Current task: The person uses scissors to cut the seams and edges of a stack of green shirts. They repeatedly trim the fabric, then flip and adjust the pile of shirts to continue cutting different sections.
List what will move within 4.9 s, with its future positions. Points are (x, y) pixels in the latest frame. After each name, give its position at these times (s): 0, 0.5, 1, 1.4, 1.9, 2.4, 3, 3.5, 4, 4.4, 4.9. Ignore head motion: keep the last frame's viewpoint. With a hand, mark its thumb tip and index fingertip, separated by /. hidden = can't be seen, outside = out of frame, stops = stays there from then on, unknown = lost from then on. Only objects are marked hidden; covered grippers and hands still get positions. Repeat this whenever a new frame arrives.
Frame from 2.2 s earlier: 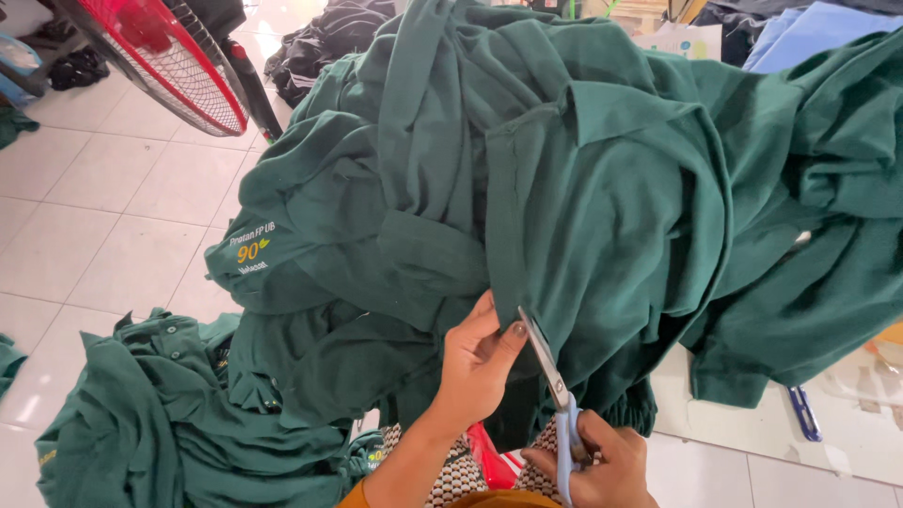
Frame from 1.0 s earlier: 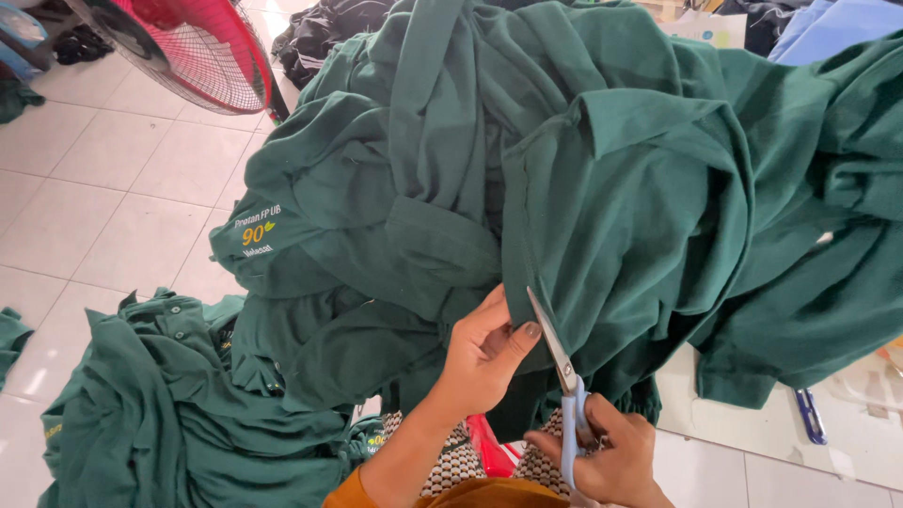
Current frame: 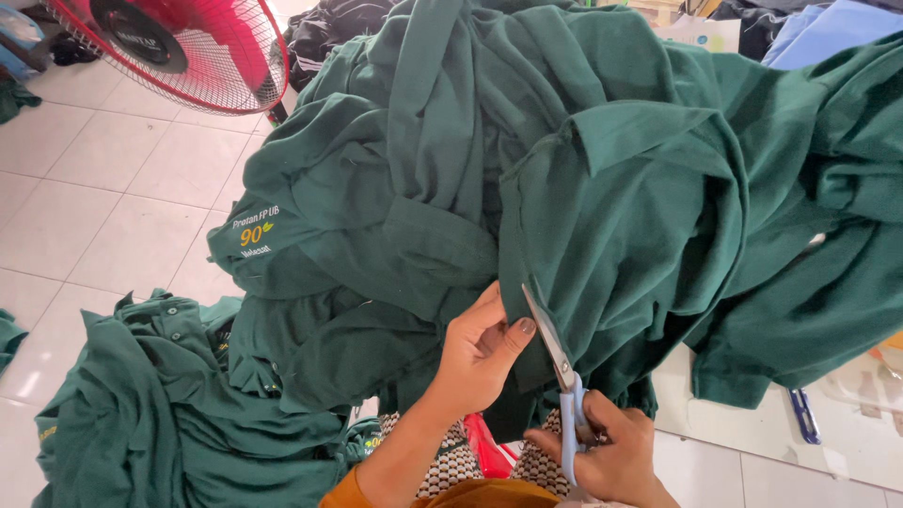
green long-sleeved shirt: (621, 226) (624, 228) (623, 230) (624, 229) (622, 237) (621, 238) (619, 238) (622, 241) stops
left hand: (529, 321)/(547, 315) (533, 312)/(548, 297) (535, 320)/(549, 321) (530, 314)/(545, 308) (528, 321)/(544, 312) (528, 322)/(544, 314) (526, 320)/(531, 326) (532, 326)/(545, 321) (529, 310)/(532, 306) (532, 319)/(544, 294) (526, 314)/(530, 323)
right hand: (530, 436)/(586, 436) (537, 434)/(578, 433) (535, 436)/(595, 432) (541, 422)/(585, 426) (534, 432)/(596, 426) (540, 413)/(599, 425) (535, 429)/(602, 426) (536, 419)/(593, 423) (532, 425)/(591, 428) (533, 424)/(600, 424) (543, 404)/(597, 419)

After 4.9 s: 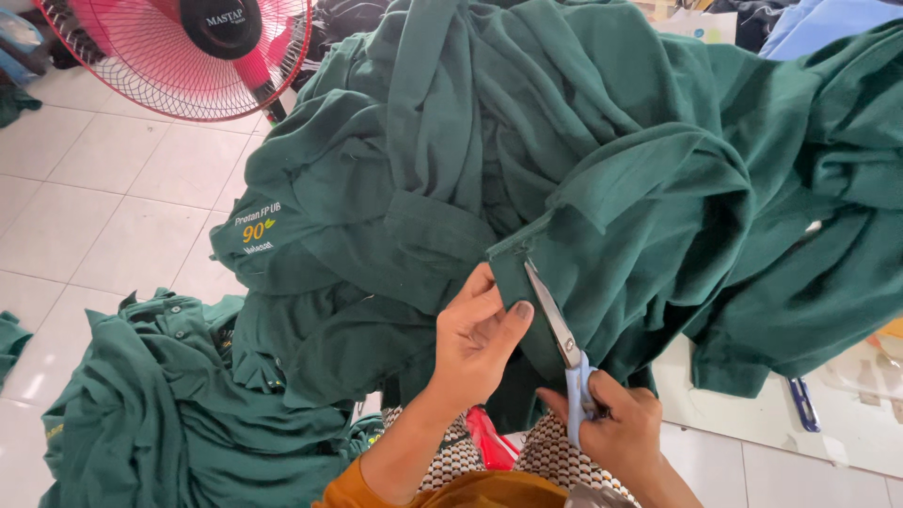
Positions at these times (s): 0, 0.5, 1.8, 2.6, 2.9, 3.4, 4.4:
blue-handled scissors: (571, 353) (571, 355) (558, 377) (576, 343) (553, 381) (517, 377) (506, 390)
green long-sleeved shirt: (624, 233) (626, 234) (620, 231) (605, 232) (604, 240) (599, 251) (599, 253)
left hand: (526, 305)/(530, 315) (525, 301)/(514, 320) (474, 262)/(454, 216) (456, 245)/(461, 239) (436, 253)/(443, 257) (429, 268)/(439, 271) (420, 285)/(428, 287)
right hand: (544, 397)/(597, 411) (535, 411)/(600, 412) (554, 471)/(580, 447) (587, 418)/(582, 411) (583, 465)/(572, 448) (571, 448)/(542, 447) (540, 462)/(528, 462)

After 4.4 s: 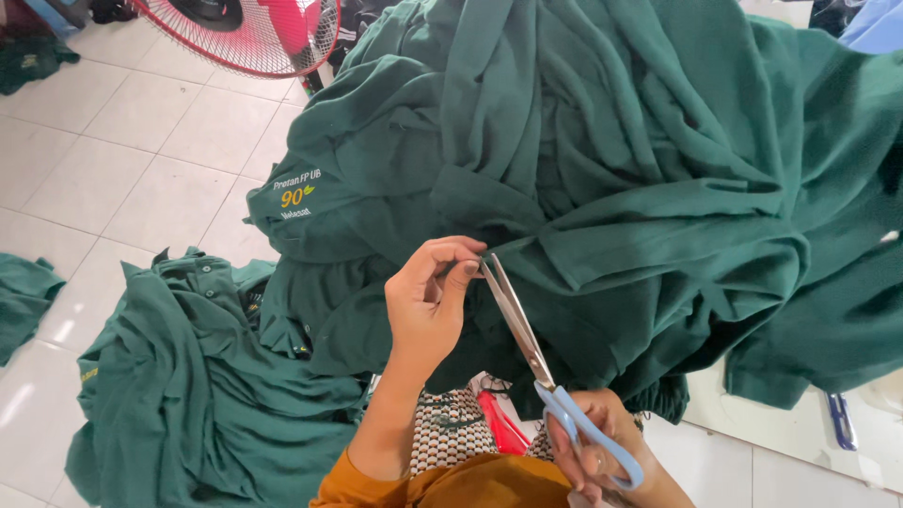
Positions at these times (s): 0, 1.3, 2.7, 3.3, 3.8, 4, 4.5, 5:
blue-handled scissors: (542, 374) (666, 341) (564, 364) (624, 268) (542, 394) stops
left hand: (469, 260)/(475, 263) (398, 317)/(419, 342) (493, 266)/(492, 265) (458, 273)/(457, 271) (463, 284)/(462, 283) (464, 289)/(464, 286) (463, 294)/(462, 296) (458, 295)/(457, 301)
right hand: (575, 448)/(559, 447) (609, 413)/(627, 409) (539, 439)/(559, 423) (570, 362)/(592, 354) (565, 468)/(571, 466) (560, 470)/(566, 466) (530, 470)/(568, 467) (543, 475)/(573, 470)

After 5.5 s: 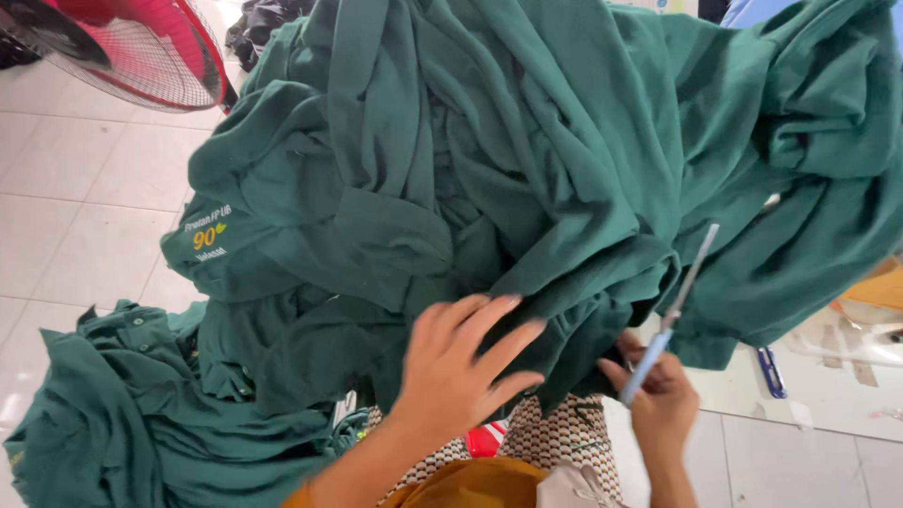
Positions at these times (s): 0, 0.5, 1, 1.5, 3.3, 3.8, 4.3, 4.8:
blue-handled scissors: (667, 322) (645, 316) (667, 292) hidden (626, 5) (600, 186) (580, 325) (564, 434)
green long-sleeved shirt: (571, 233) (549, 228) (556, 236) (632, 263) (554, 212) (562, 196) (553, 213) (545, 245)
left hand: (548, 370)/(537, 329) (633, 501)/(581, 495) unknown
right hand: (605, 368)/(631, 360) (607, 368)/(613, 374) (617, 337)/(629, 341) (730, 403)/(730, 386) (624, 39)/(605, 45) unknown

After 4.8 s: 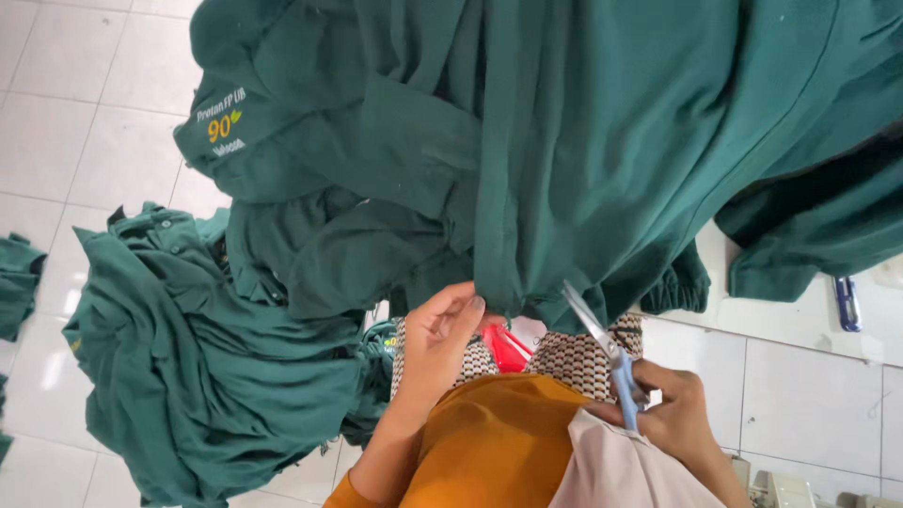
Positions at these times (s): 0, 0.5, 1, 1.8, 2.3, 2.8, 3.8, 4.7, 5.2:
blue-handled scissors: (611, 350) (598, 369) (604, 385) (612, 375) (615, 371) (612, 371) (595, 381) (595, 377) (585, 378)
green long-sleeved shirt: (621, 134) (624, 144) (638, 152) (642, 145) (635, 149) (635, 148) (645, 157) stops
left hand: (479, 303)/(485, 291) (487, 325)/(480, 301) (510, 325)/(516, 314) (523, 328)/(532, 317) (533, 330)/(536, 330) (529, 334)/(534, 328) (565, 336)/(574, 310) (581, 343)/(590, 333) (571, 331)/(581, 319)
right hand: (590, 410)/(623, 400) (583, 420)/(609, 393) (607, 424)/(634, 418) (613, 425)/(642, 413) (610, 419)/(641, 405) (609, 420)/(638, 403) (568, 418)/(622, 432) (571, 406)/(608, 429) (555, 427)/(604, 424)

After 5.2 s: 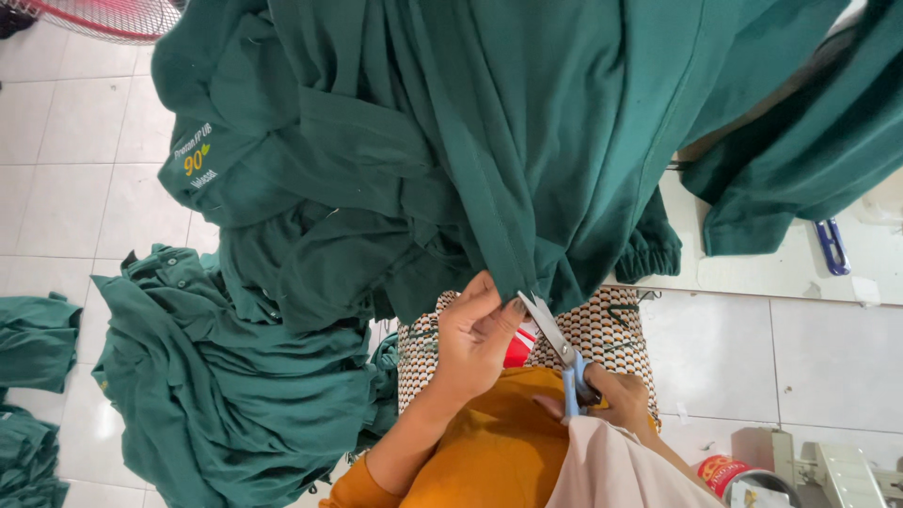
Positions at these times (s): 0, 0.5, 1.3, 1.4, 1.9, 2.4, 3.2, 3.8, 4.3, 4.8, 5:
blue-handled scissors: (566, 354) (564, 344) (560, 331) (560, 329) (558, 322) (556, 316) (557, 299) (550, 290) (552, 292) (559, 287) (566, 282)
green long-sleeved shirt: (571, 127) (571, 129) (575, 128) (571, 125) (569, 114) (576, 90) (581, 71) (574, 61) (574, 55) (578, 53) (582, 55)
left hand: (522, 304)/(534, 292) (525, 304)/(539, 286) (514, 290)/(528, 266) (516, 291)/(530, 266) (524, 287)/(533, 257) (510, 262)/(524, 234) (488, 228)/(511, 216) (499, 241)/(516, 226) (500, 222)/(517, 205) (519, 239)/(533, 228) (521, 231)/(535, 220)
right hand: (541, 406)/(588, 397) (531, 402)/(568, 379) (528, 393)/(577, 371) (526, 394)/(576, 367) (527, 374)/(573, 371) (522, 388)/(570, 360) (525, 350)/(564, 350) (510, 360)/(571, 341) (513, 353)/(566, 349) (519, 359)/(571, 330) (532, 332)/(585, 340)

